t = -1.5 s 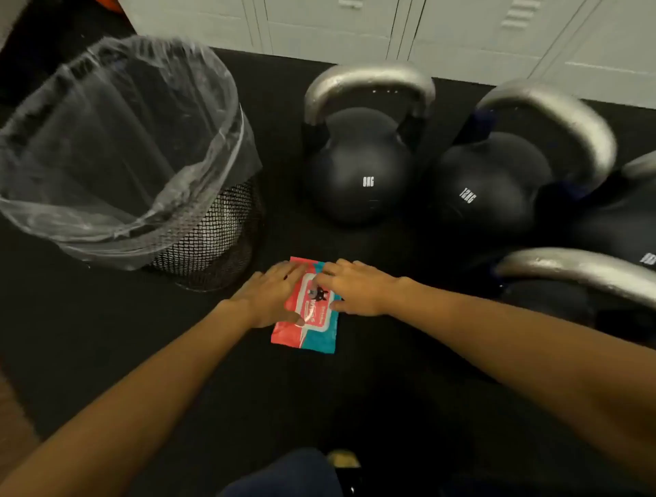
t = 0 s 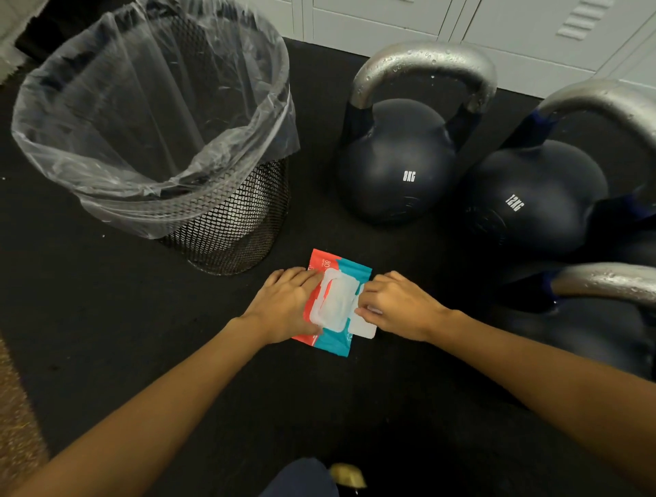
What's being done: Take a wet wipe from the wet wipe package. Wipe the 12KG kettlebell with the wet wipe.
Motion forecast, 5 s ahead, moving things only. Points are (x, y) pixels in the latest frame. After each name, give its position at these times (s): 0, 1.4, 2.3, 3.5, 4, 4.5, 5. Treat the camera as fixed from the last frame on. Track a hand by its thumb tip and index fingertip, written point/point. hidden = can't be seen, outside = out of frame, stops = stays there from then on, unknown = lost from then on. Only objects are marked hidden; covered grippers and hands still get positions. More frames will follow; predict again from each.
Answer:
white wet wipe: (336, 300) (343, 301) (394, 320) (566, 138) outside outside outside
left hand: (326, 326)/(325, 266) (336, 324)/(326, 270) (338, 326)/(332, 265) (531, 147)/(536, 131) outside outside (597, 341)/(551, 248)
right hand: (352, 309)/(350, 302) (345, 284)/(360, 278) (401, 297)/(397, 298) (577, 119)/(562, 100) outside outside outside

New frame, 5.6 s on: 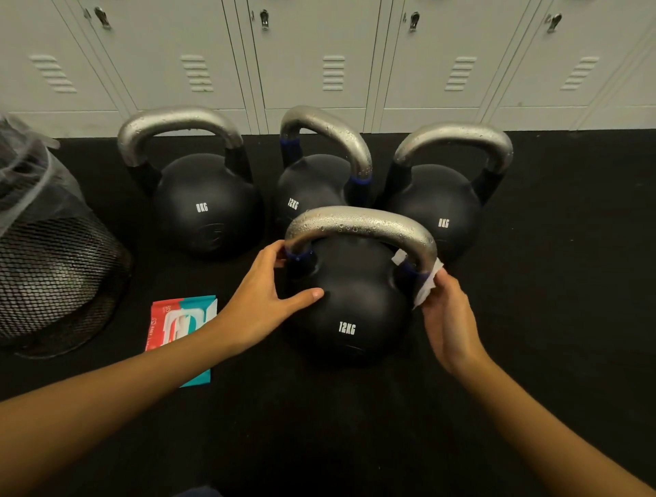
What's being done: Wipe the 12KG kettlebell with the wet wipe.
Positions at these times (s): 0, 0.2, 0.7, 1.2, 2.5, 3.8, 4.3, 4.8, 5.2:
white wet wipe: (426, 281) (413, 299) (415, 279) (418, 270) (428, 280) (403, 268) (397, 265) (399, 264) (404, 269)
left hand: (322, 292)/(294, 236) (320, 291)/(294, 237) (319, 289)/(295, 237) (317, 287)/(294, 237) (347, 335)/(353, 272) stops
right hand: (433, 269)/(405, 256) (420, 298)/(426, 271) (396, 284)/(426, 257) (395, 273)/(425, 244) (433, 261)/(408, 255) (414, 223)/(392, 241) (419, 241)/(393, 260) (423, 240)/(396, 242) (415, 226)/(394, 244)

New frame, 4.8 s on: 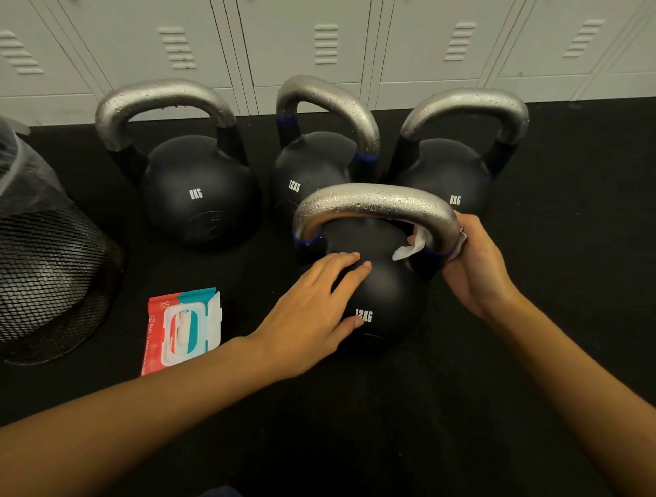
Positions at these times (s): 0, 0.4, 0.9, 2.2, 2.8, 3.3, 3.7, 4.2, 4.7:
white wet wipe: (415, 245) (422, 249) (421, 246) (448, 216) (442, 233) (428, 220) (427, 232) (429, 242) (410, 228)
right hand: (440, 218)/(410, 221) (431, 203)/(412, 223) (437, 195)/(413, 221) (432, 240)/(453, 198) (422, 233)/(444, 200) (438, 187)/(406, 200) (405, 190)/(397, 221) (423, 211)/(410, 244) (388, 176)/(380, 217)

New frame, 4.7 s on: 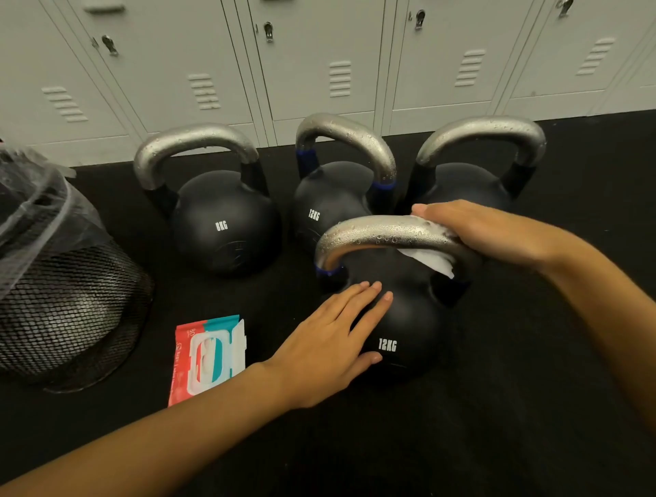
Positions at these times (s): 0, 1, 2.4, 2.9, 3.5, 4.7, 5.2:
white wet wipe: (432, 257) (468, 258) (427, 253) (392, 229) (382, 250) (347, 261) (326, 254)
left hand: (377, 354)/(381, 290) (379, 349)/(382, 288) (395, 329)/(394, 295) (368, 153)/(379, 153) (429, 197)/(398, 235) (358, 212)/(371, 236) (317, 232)/(341, 231)
right hand: (407, 207)/(401, 246) (475, 243)/(443, 226) (419, 206)/(432, 243) (388, 197)/(370, 213) (427, 203)/(413, 244) (434, 208)/(423, 255) (435, 209)/(426, 255)

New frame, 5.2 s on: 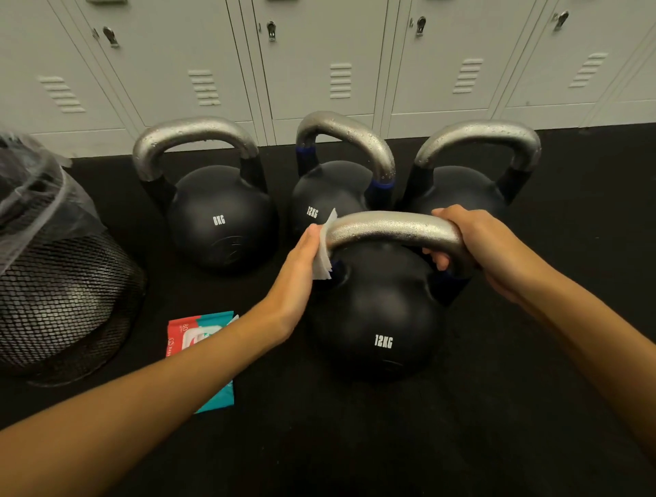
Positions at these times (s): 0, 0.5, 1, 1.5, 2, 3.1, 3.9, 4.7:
white wet wipe: (324, 249) (321, 253) (326, 270) (349, 232) (326, 256) (443, 234) (332, 260) (443, 230)
left hand: (316, 227)/(340, 227) (314, 229)/(345, 236) (329, 281)/(317, 243) (352, 245)/(350, 208) (334, 269)/(323, 218) (419, 224)/(433, 201) (342, 259)/(330, 241) (447, 240)/(410, 203)
right hand: (434, 207)/(424, 252) (433, 206)/(423, 254) (434, 204)/(421, 253) (434, 204)/(420, 252) (436, 203)/(420, 250) (494, 181)/(433, 221) (483, 187)/(423, 228) (488, 180)/(477, 169)

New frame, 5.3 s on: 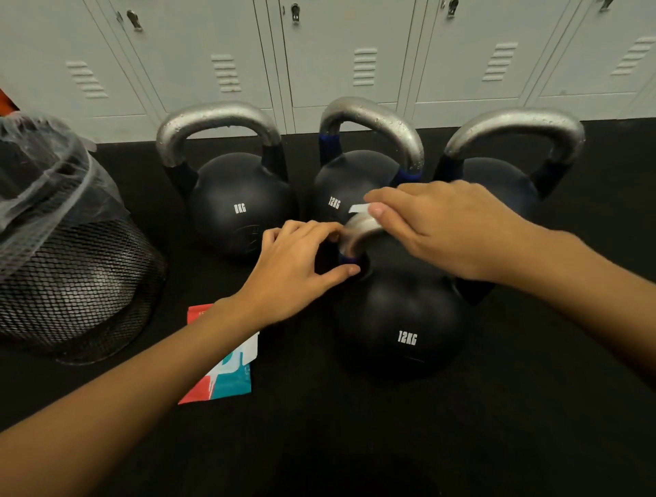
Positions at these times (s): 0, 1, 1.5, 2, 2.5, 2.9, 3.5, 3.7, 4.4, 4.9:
white wet wipe: (361, 209) (475, 222) (456, 220) (384, 221) (335, 297) (342, 255) (342, 248) (359, 228) (383, 261) (349, 264)
left hand: (359, 266)/(346, 226) (354, 269)/(351, 250) (354, 270)/(352, 250) (315, 276)/(318, 264) (287, 261)/(298, 259) (299, 252)/(311, 246) (314, 248)/(325, 240) (331, 243)/(349, 232) (330, 251)/(356, 235) (327, 253)/(355, 233)
right hand: (371, 203)/(363, 195) (470, 253)/(477, 208) (477, 193)/(467, 238) (378, 204)/(389, 216) (327, 286)/(325, 276) (355, 254)/(324, 252) (357, 244)/(328, 251) (378, 241)/(361, 224) (397, 242)/(381, 225) (335, 261)/(369, 218)

